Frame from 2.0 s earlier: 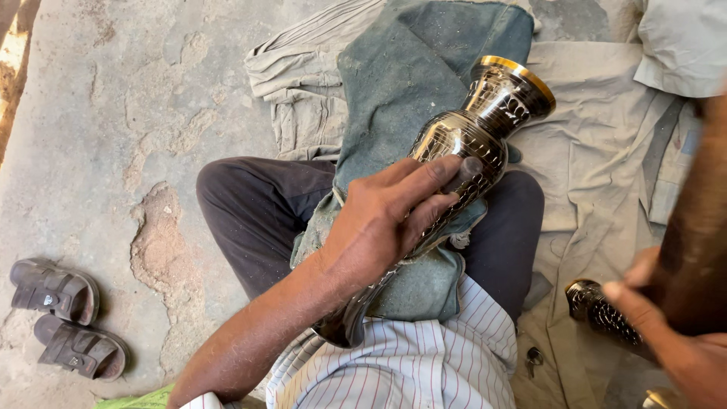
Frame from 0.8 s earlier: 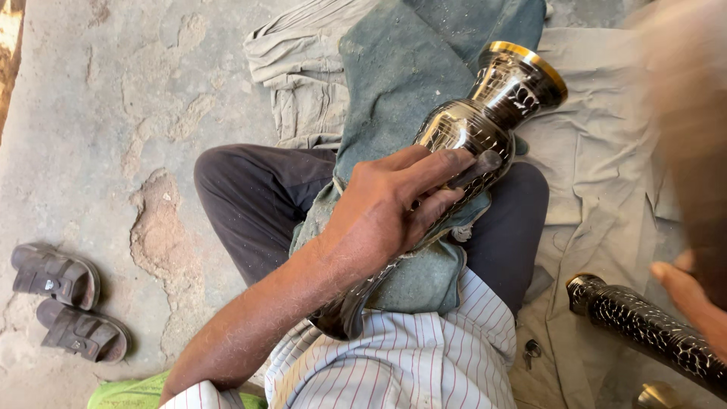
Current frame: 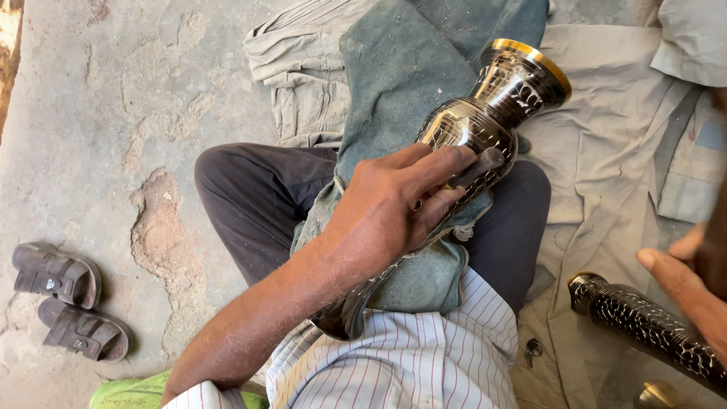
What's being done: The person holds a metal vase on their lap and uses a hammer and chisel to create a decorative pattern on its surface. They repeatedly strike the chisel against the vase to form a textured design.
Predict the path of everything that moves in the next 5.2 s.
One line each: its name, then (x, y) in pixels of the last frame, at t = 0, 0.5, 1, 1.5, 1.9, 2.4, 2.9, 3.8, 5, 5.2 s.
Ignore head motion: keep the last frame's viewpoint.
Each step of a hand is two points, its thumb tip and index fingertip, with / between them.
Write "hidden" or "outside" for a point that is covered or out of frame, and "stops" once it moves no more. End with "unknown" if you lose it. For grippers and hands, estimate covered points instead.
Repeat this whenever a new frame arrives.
small metal chisel: (477, 168) (476, 165) (476, 166) (469, 165) (471, 173) (476, 174) (477, 173) (484, 182) stops
wooden mallet stick: (717, 233) (704, 309) (623, 182) (646, 156) (698, 145) (611, 200) (618, 194) (719, 284) outside (704, 269)
left hand: (460, 193)/(474, 154) (458, 190)/(471, 151) (461, 190)/(472, 150) (456, 194)/(466, 151) (455, 193)/(471, 155) (455, 196)/(472, 157) (456, 192)/(472, 155) (461, 202)/(485, 164) (460, 201)/(473, 167) (457, 203)/(473, 169)
right hand: (645, 262)/(635, 278) (664, 251)/(679, 262) (668, 253)/(688, 269) (657, 252)/(678, 234) (650, 265)/(662, 269) (651, 265)/(658, 267) (659, 275)/(666, 276) (637, 285)/(657, 284) (643, 300)/(668, 305) (647, 291)/(670, 288)

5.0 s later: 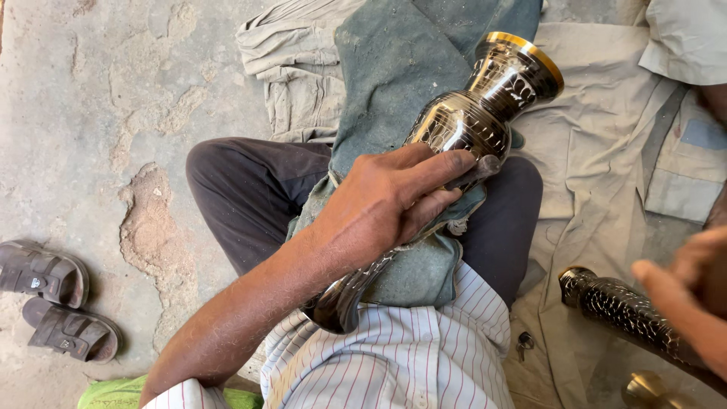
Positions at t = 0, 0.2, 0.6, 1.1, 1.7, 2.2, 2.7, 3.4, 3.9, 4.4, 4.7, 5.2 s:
small metal chisel: (473, 174) (475, 172) (413, 187) (398, 325) (362, 292) (275, 202) (409, 184) (474, 204) (472, 211) (476, 211) stops
wooden mallet stick: (716, 290) (689, 262) (628, 199) (530, 254) (528, 243) (532, 206) (522, 252) (605, 290) (579, 290) (570, 286) (640, 319) (562, 282)
left hand: (455, 195)/(468, 161) (452, 197)/(468, 163) (433, 212)/(433, 167) (375, 329)/(399, 312) (372, 312)/(369, 297) (283, 200)/(274, 193) (411, 216)/(422, 182) (442, 204)/(498, 192) (448, 226)/(500, 207) (447, 229)/(503, 202) (448, 226)/(499, 204) (454, 224)/(502, 198)
right hand: (631, 293)/(654, 298) (634, 284)/(656, 282) (603, 269)/(637, 250) (500, 256)/(513, 250) (501, 242)/(512, 242) (497, 224)/(499, 216) (496, 249)/(506, 246) (519, 325)/(544, 297) (538, 336)/(571, 308) (543, 337)/(573, 315) (550, 339)/(576, 318) (558, 337)/(579, 317)

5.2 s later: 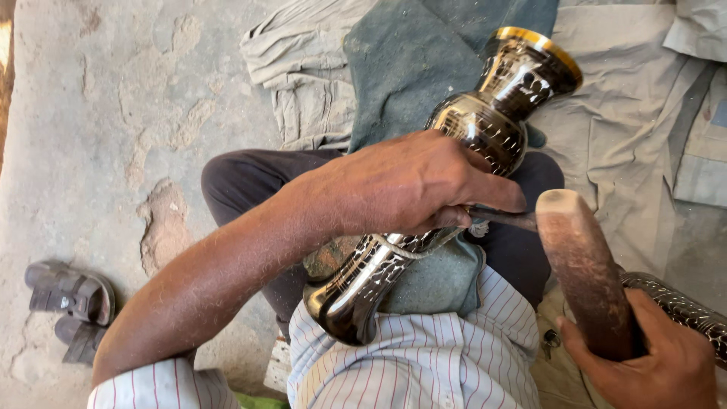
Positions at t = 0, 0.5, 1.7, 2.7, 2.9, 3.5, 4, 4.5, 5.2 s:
small metal chisel: (504, 217) (512, 213) (458, 182) (461, 191) (462, 187) (467, 190) stops
wooden mallet stick: (588, 278) (693, 307) (608, 241) (677, 176) (669, 177) (679, 171) outside outside (706, 135)
left hand: (478, 232)/(528, 204) (482, 233)/(537, 198) (454, 213)/(459, 178) (454, 211)/(460, 176) (448, 212)/(458, 175) (454, 213)/(464, 178) stops
right hand: (587, 335)/(609, 315) (606, 335)/(602, 321) (556, 303)/(577, 274) (683, 268)/(666, 214) (681, 266)/(671, 213) (677, 249)/(675, 223) (689, 246)/(691, 230) (685, 242)/(683, 223) (693, 244)/(692, 232)

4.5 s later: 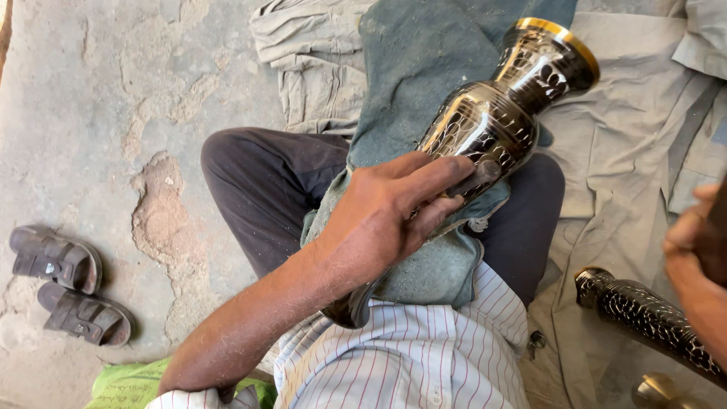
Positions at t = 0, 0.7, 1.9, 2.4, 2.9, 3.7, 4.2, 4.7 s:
engraved black and brass vase: (461, 158) (461, 159) (457, 162) (459, 164) (459, 163) (455, 167) (455, 166) (445, 182)
small metal chisel: (474, 180) (472, 181) (467, 188) (464, 184) (465, 188) (475, 195) (481, 204) (320, 210)
wooden mallet stick: (717, 233) (703, 152) (717, 244) (710, 157) (702, 180) (718, 270) (715, 286) (501, 271)
left hand: (458, 203)/(469, 165) (457, 204)/(467, 167) (445, 211)/(466, 174) (449, 209)/(459, 173) (447, 210)/(462, 180) (454, 215)/(472, 182) (443, 221)/(485, 186) (343, 225)/(332, 201)
right hand: (674, 255)/(673, 236) (681, 259)/(681, 247) (668, 263)/(673, 242) (668, 254)/(668, 239) (643, 261)/(636, 270) (656, 266)/(676, 265) (622, 291)/(651, 257) (499, 298)/(512, 272)

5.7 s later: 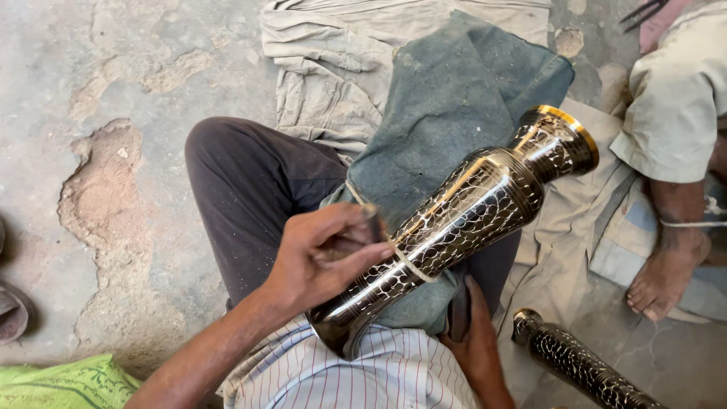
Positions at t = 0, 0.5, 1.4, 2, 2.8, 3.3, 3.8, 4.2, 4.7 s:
engraved black and brass vase: (459, 220) (459, 221) (460, 222) (458, 226) (457, 212) (471, 198) (477, 194) stops
small metal chisel: (373, 227) (455, 187) (451, 195) (311, 156) (304, 248) (358, 220) (511, 192) (525, 204) (530, 207)
wooden mallet stick: (459, 304) (639, 308) (620, 164) (686, 255) (531, 240) (492, 290) (621, 281) (635, 267) (570, 221)
left hand: (384, 250)/(381, 225) (457, 221)/(465, 174) (455, 228)/(460, 193) (331, 186)/(322, 158) (331, 259)/(320, 247) (381, 244)/(378, 228) (498, 218)/(518, 183) (510, 222)/(533, 190) (510, 224)/(537, 195)
right hand: (440, 332)/(473, 275) (556, 327)/(593, 293) (635, 213)/(639, 175) (618, 255)/(658, 226) (459, 287)/(490, 242) (455, 303)/(469, 294) (535, 320)/(563, 307) (578, 302)/(579, 295) (596, 296)/(614, 261)

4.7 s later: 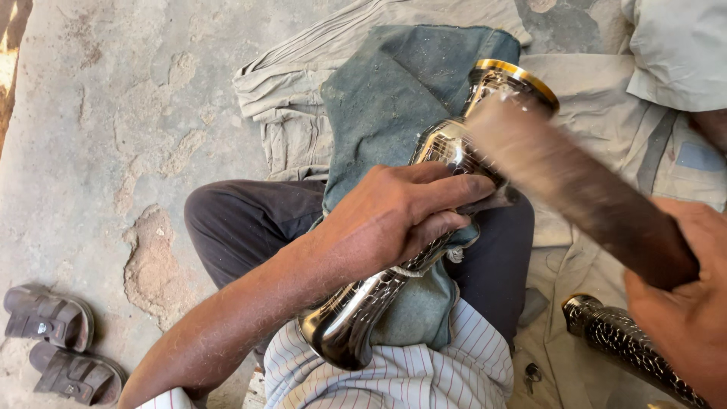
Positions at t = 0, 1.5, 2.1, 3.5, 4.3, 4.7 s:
engraved black and brass vase: (438, 199) (439, 199) (438, 200) (428, 202) (430, 200) (423, 200)
small metal chisel: (486, 202) (493, 205) (492, 206) (467, 193) (468, 190) (451, 187)
wooden mallet stick: (585, 191) (671, 153) (569, 186) (616, 189) (622, 300) (571, 193)
left hand: (468, 225)/(492, 187) (474, 227)/(497, 190) (473, 228)/(494, 190) (456, 212)/(472, 179) (456, 212)/(471, 177) (451, 208)/(459, 172)
right hand: (638, 270)/(648, 226) (605, 236)/(625, 193) (627, 252)/(632, 214) (643, 264)/(662, 257) (557, 316)/(585, 293) (603, 269)/(632, 241)

